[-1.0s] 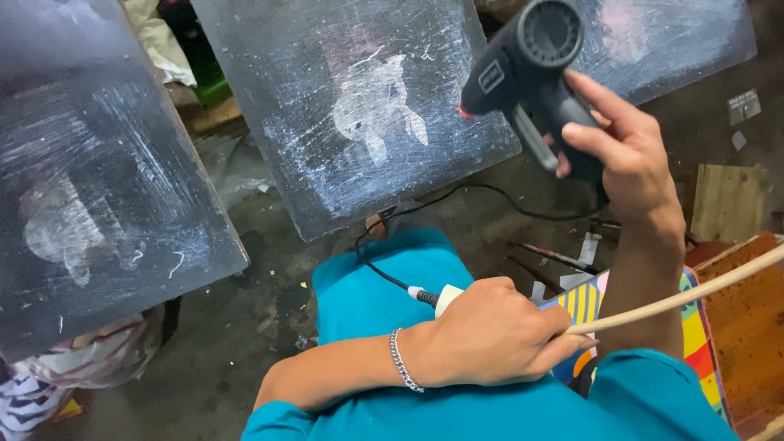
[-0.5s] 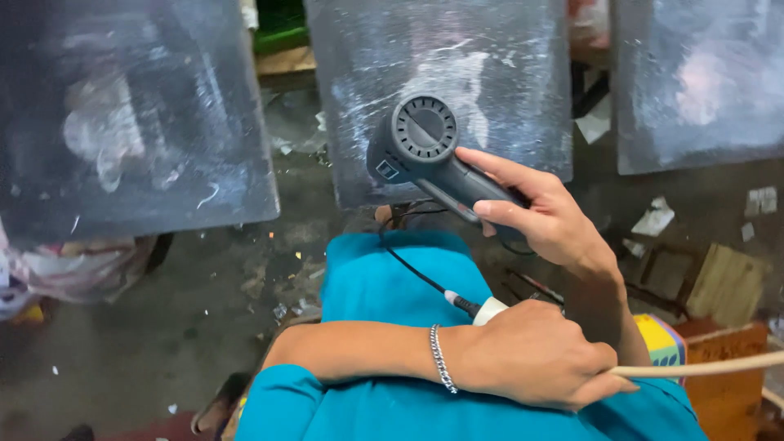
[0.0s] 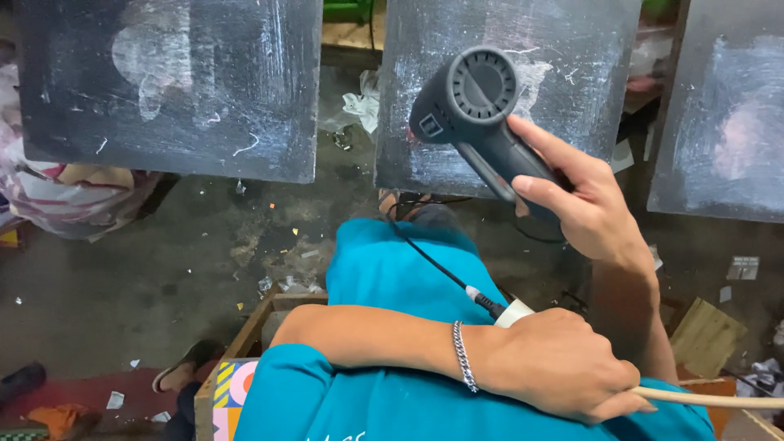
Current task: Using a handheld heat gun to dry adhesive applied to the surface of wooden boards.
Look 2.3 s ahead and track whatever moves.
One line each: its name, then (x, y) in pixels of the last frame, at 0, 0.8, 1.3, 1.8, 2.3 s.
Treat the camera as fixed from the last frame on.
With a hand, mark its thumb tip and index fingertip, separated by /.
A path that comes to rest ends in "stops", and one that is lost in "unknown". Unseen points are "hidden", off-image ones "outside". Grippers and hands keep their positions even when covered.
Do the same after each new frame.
dark gray heat gun: (484, 123) (472, 120) (529, 162) (521, 169) (537, 165)
right hand: (521, 182)/(510, 121) (512, 177)/(499, 115) (573, 222)/(563, 161) (568, 225)/(551, 163) (581, 223)/(569, 165)

